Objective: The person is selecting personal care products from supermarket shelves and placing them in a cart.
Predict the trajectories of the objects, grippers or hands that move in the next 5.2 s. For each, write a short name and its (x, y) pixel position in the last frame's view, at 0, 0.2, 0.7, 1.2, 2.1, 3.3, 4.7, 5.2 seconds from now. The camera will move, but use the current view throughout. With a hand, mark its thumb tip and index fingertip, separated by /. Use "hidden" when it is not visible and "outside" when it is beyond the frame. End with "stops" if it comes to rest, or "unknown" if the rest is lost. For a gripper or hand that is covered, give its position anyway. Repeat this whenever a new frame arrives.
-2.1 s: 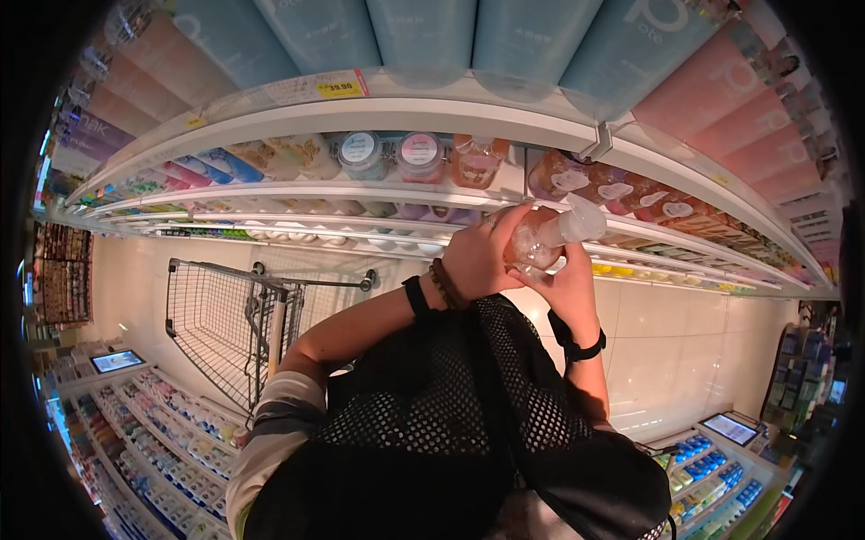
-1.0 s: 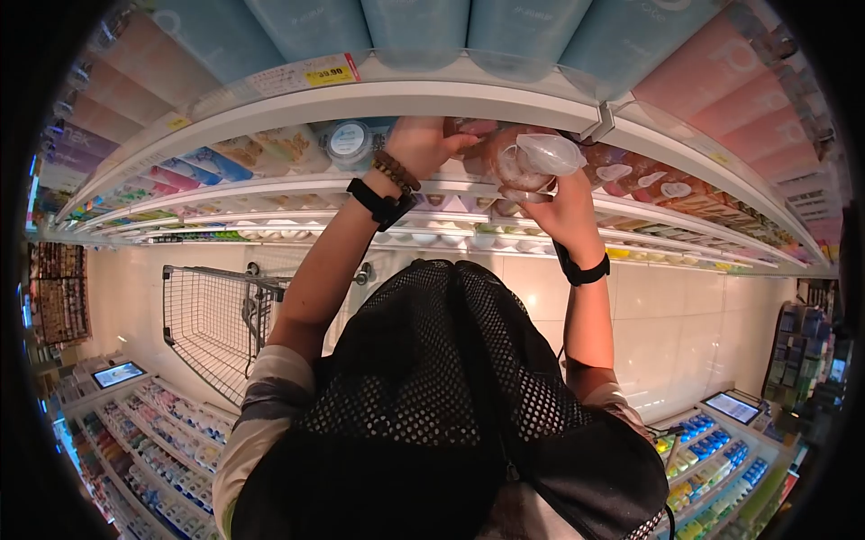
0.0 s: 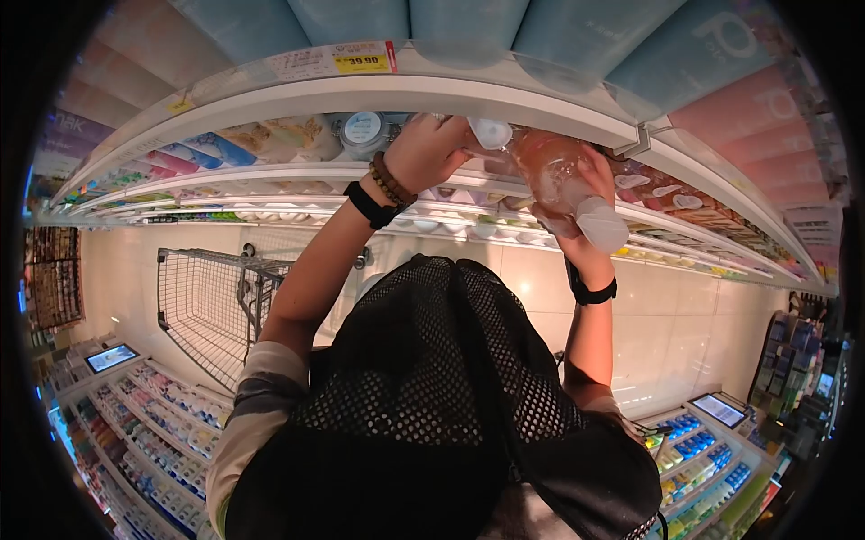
peach pump bottle with floral label: (557, 175) (559, 177) (527, 152) (518, 169) stops
orange-pink clear pump bottle: (487, 143) (482, 169) (414, 200) (447, 235) (499, 251) (482, 157) (476, 146) (476, 146)
left hand: (459, 162)/(472, 132) (466, 189)/(479, 162) (407, 215)/(392, 172) (463, 271)/(459, 201) (360, 147)/(377, 117) (431, 168)/(433, 129) (427, 165)/(424, 119) (338, 233)/(340, 217)
right hand: (539, 212)/(574, 165) (535, 207)/(565, 159) (527, 161)/(556, 150) (456, 254)/(485, 179) (486, 271)/(514, 232) (448, 184)/(484, 139) (555, 225)/(554, 214) (556, 171)/(577, 160)

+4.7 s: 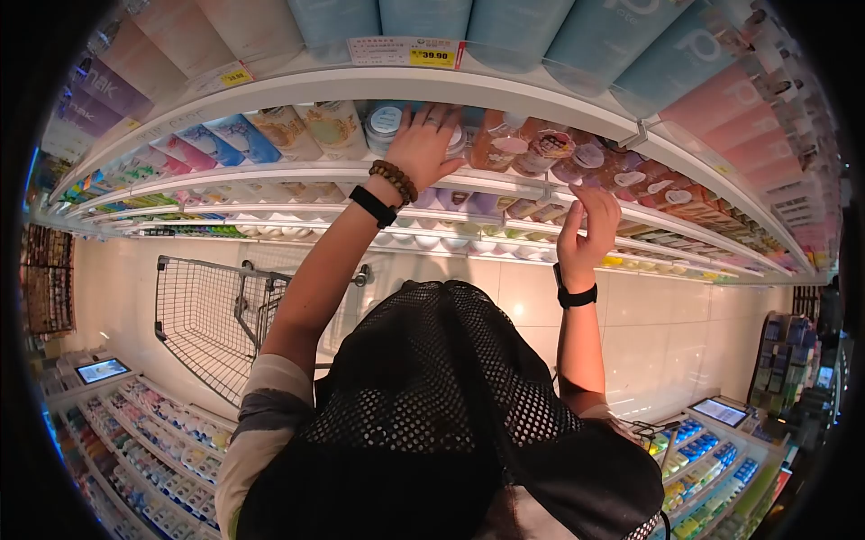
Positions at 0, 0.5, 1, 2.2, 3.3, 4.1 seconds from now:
metal shopping cart: (219, 317) (219, 317) (219, 317) (219, 317) (219, 317) (220, 342)
left hand: (454, 159)/(454, 116) (373, 213)/(376, 198) (517, 162)/(499, 99) (414, 183)/(411, 152) (389, 154)/(389, 112) (300, 357)/(292, 339)
right hand: (574, 207)/(573, 197) (573, 159)/(590, 152) (536, 145)/(568, 129) (575, 201)/(575, 183) (426, 162)/(429, 129) (344, 246)/(335, 240)

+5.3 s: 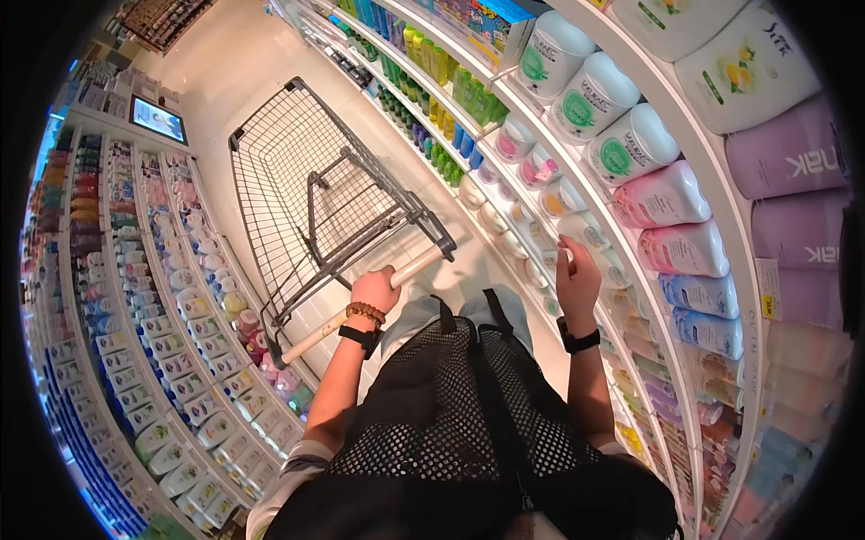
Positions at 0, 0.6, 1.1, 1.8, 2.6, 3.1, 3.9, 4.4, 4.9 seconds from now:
metal shopping cart: (322, 209) (284, 124) (281, 59) stops
left hand: (393, 284)/(389, 275) (341, 183)/(331, 179) (451, 15)/(461, 10) (552, 33)/outside (529, 30)/(556, 27) (600, 73)/(615, 53) (602, 71)/(607, 60) (596, 73)/(615, 51) (631, 129)/(669, 113)
right hand: (561, 248)/(563, 232) (515, 80)/(559, 62) (508, 61)/(556, 61) (524, 72)/(561, 68) (562, 108)/(599, 105) (569, 99)/(606, 100) (572, 87)/(614, 100) (566, 90)/(609, 101) (602, 136)/(634, 152)

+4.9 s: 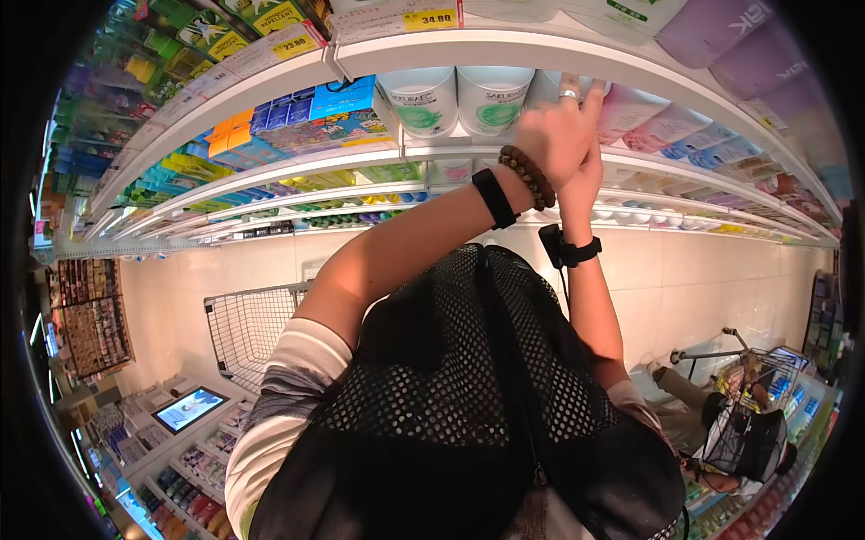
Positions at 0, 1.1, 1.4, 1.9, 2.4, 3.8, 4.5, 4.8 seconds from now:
left hand: (580, 122)/(597, 76) (641, 128)/(664, 95) (651, 108)/(647, 94) (641, 117)/(656, 89) (634, 112)/(651, 81) (698, 135)/(713, 107) (723, 147)/(740, 127) (725, 147)/(744, 128)
right hand: (555, 141)/(584, 119) (623, 151)/(643, 125) (619, 148)/(639, 122) (623, 140)/(634, 116) (631, 152)/(642, 123) (667, 162)/(681, 134) (702, 171)/(711, 146) (701, 170)/(711, 145)

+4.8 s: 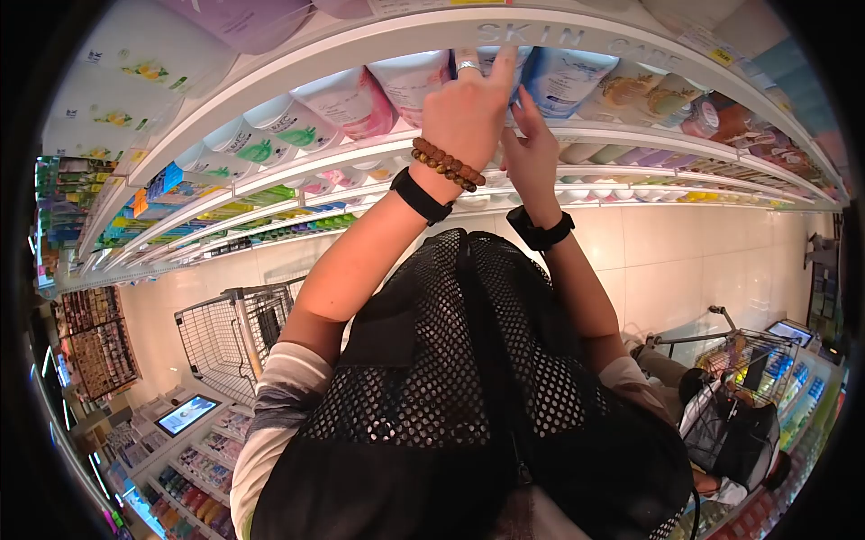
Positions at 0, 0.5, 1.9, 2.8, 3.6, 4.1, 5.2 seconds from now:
left hand: (483, 86)/(509, 43) (551, 106)/(579, 64) (636, 92)/(651, 58) (685, 115)/(709, 87) (688, 118)/(711, 91) (636, 153)/(650, 122) (327, 366)/(305, 372)
right hand: (501, 129)/(523, 90) (573, 132)/(588, 101) (614, 130)/(637, 91) (671, 121)/(688, 92) (700, 108)/(709, 86) (677, 114)/(676, 79) (588, 257)/(601, 262)

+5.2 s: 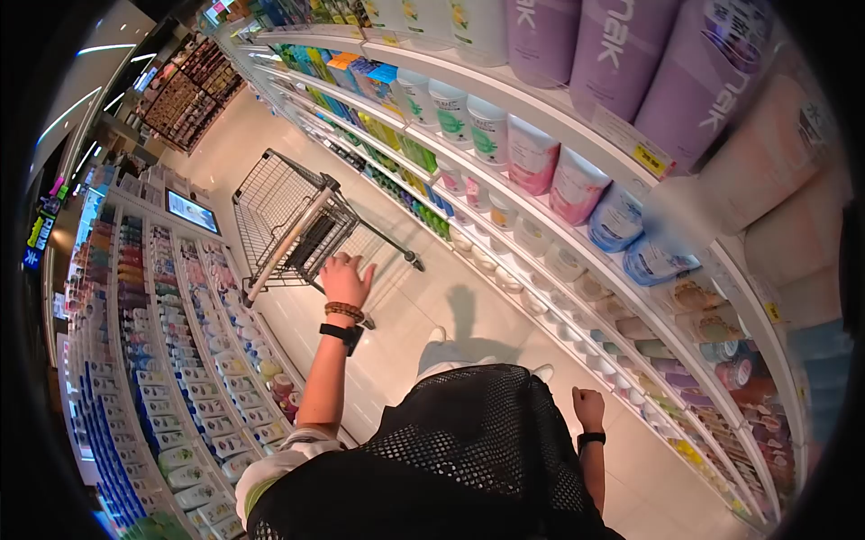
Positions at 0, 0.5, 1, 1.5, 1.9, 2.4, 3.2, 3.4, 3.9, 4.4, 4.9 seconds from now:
metal shopping cart: (291, 219) (281, 214) (287, 231) (309, 260) (295, 245) (282, 210) (266, 179) (264, 174) (256, 164) (252, 153) (249, 153)
left hand: (356, 265)/(339, 252) (305, 242)/(300, 248) (314, 265)/(307, 267) (342, 319)/(333, 318) (315, 302)/(309, 305) (290, 253)/(286, 256) (269, 192)/(265, 197) (265, 183)/(262, 188) (261, 171)/(258, 175) (258, 160)/(252, 166) (258, 160)/(255, 165)
right hand: (578, 390)/(582, 404) (490, 417)/(485, 423) (489, 457)/(484, 459) (514, 475)/(512, 479) (495, 440)/(493, 446) (426, 307)/(433, 314) (343, 162)/(347, 162) (347, 161)/(351, 165) (316, 152)/(320, 158) (293, 143)/(297, 148) (281, 60)/(280, 54)

